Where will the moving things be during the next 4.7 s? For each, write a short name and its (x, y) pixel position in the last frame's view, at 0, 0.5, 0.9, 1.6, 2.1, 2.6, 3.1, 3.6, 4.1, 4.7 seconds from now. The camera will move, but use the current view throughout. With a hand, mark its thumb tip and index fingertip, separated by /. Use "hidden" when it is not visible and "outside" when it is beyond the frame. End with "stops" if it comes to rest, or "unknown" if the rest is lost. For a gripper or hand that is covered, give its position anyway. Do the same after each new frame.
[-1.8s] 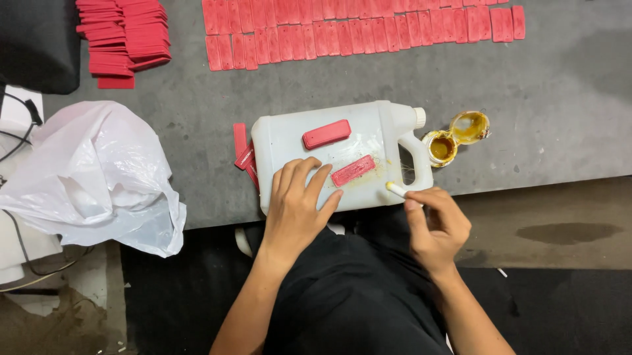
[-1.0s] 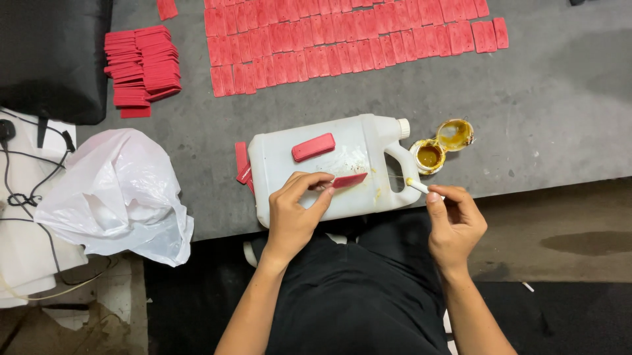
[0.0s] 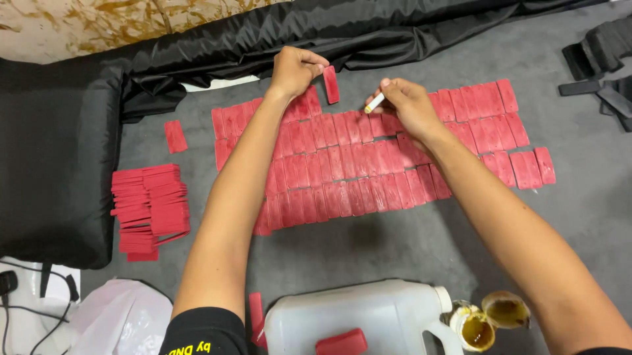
white glue applicator stick: (376, 102) (337, 94) (335, 96) (353, 105) (449, 281) outside (494, 340) (487, 321) outside outside
red rectangular tag: (331, 85) (327, 94) (325, 94) (322, 98) (322, 98) (322, 98) hidden hidden hidden hidden
red rectangular tag: (341, 343) (341, 343) (341, 343) (341, 343) (341, 343) outside outside outside stops
left hand: (325, 67)/(327, 64) (310, 70)/(325, 72) (307, 69)/(324, 72) (297, 72)/(302, 81) outside/(326, 332) outside outside outside outside outside
right hand: (383, 80)/(377, 98) (338, 71)/(339, 85) (335, 74)/(337, 87) (360, 80)/(361, 100) (463, 290)/(459, 272) outside (496, 341)/(501, 336) (481, 318)/(490, 319) outside outside

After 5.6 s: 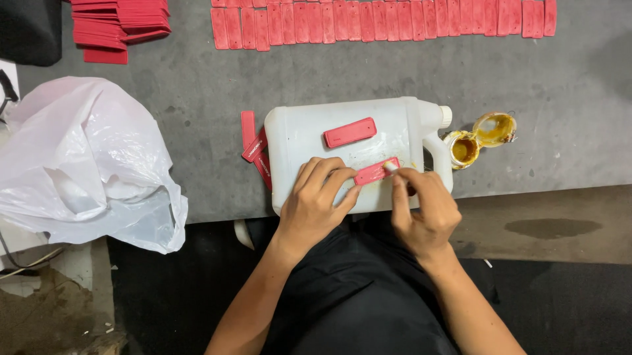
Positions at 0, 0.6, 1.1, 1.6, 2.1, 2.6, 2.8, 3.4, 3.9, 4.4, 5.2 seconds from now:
white glue applicator stick: (395, 171) (388, 172) (401, 168) (401, 172) (386, 175) (402, 172) (407, 166) (404, 178) (385, 184) (400, 172) (402, 162)
right hand: (396, 171)/(396, 170) (391, 173)/(388, 173) (406, 174)/(403, 172) (406, 178)/(403, 176) (391, 180)/(388, 180) (408, 177)/(406, 177) (412, 171)/(410, 170) (411, 184)/(408, 183) (389, 191)/(386, 192) (403, 178)/(400, 177) (407, 168)/(403, 167)

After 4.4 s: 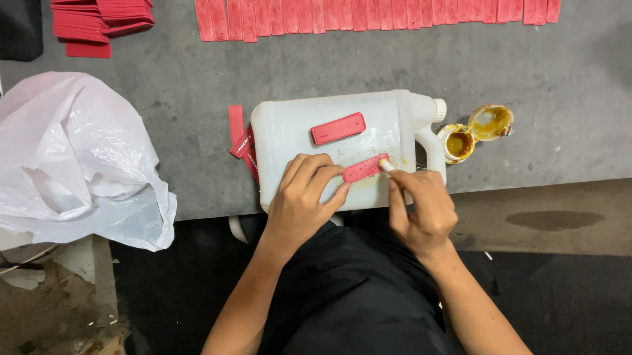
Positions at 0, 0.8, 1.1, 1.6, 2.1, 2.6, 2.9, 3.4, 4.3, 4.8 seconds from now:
white glue applicator stick: (389, 168) (391, 157) (396, 161) (398, 162) (423, 189) (425, 186) (421, 183) (463, 163) (495, 145) (572, 168)
red rectangular tag: (365, 168) (366, 169) (366, 168) (367, 168) (368, 174) (362, 195) (358, 180) (361, 176) stops
left hand: (347, 178)/(342, 172) (347, 178)/(342, 172) (347, 178)/(342, 172) (347, 178)/(342, 173) (350, 187)/(349, 177) (341, 190)/(353, 184) (361, 160)/(376, 162) (354, 197)/(354, 177) (348, 183)/(348, 171) (349, 192)/(348, 176)
right hand: (392, 174)/(389, 173) (396, 164)/(393, 162) (402, 168)/(398, 166) (404, 168)/(402, 166) (433, 191)/(431, 186) (437, 190)/(435, 181) (433, 188)/(432, 178) (468, 168)/(475, 160) (513, 145)/(507, 145) (588, 175)/(594, 171)

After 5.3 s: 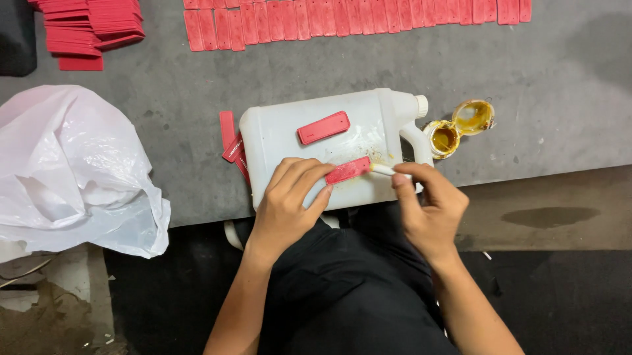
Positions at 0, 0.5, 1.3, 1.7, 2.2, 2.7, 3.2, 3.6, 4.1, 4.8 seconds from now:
white glue applicator stick: (388, 172) (367, 168) (375, 169) (373, 178) (363, 178) (353, 178) (334, 178) (340, 173) (354, 181) (374, 176)
left hand: (330, 183)/(333, 168) (329, 183)/(333, 170) (328, 183)/(332, 169) (328, 182)/(332, 168) (329, 183)/(333, 167) (305, 179)/(324, 164) (295, 177)/(315, 162) (293, 179)/(312, 162) (302, 176)/(320, 166) (305, 176)/(321, 165)
right hand: (399, 173)/(398, 167) (374, 174)/(370, 172) (383, 173)/(379, 175) (382, 183)/(375, 185) (365, 189)/(363, 189) (358, 188)/(355, 186) (341, 186)/(336, 185) (346, 178)/(342, 177) (360, 190)/(355, 189) (380, 184)/(376, 185)

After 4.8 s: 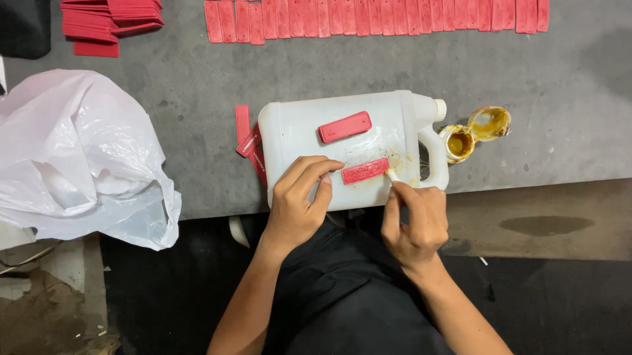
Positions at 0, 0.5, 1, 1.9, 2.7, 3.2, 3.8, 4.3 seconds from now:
white glue applicator stick: (393, 177) (402, 198) (461, 163) outside outside outside outside outside
red rectangular tag: (365, 171) (365, 171) (371, 163) outside outside stops
left hand: (325, 174)/(342, 164) (348, 184)/(355, 165) (350, 174)/(354, 152) outside outside outside outside outside
right hand: (400, 185)/(395, 185) (412, 204)/(409, 202) (477, 169)/(474, 168) outside outside outside outside outside

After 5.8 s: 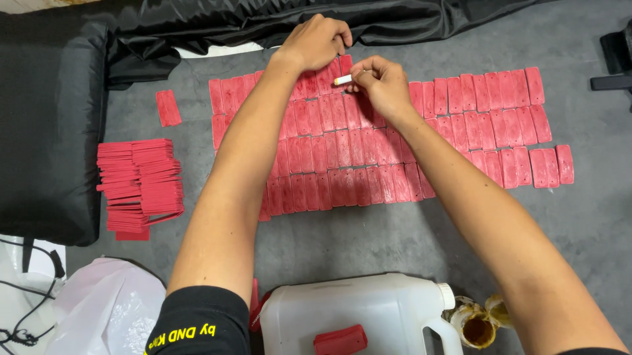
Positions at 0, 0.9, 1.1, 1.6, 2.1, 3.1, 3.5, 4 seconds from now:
white glue applicator stick: (345, 80) (344, 87) (343, 90) (342, 89) (340, 97) (494, 218) (545, 335) outside
left hand: (333, 43)/(347, 48) (332, 48)/(350, 56) (333, 48)/(351, 55) (331, 49)/(351, 57) (336, 48)/(351, 59) (352, 40)/(339, 57) (327, 301)/(321, 297) (335, 351)/(328, 329)
right hand: (355, 74)/(351, 75) (353, 80)/(349, 82) (352, 83)/(348, 83) (352, 83)/(348, 84) (349, 90)/(345, 93) (516, 226)/(511, 214) (572, 351)/(568, 341) outside

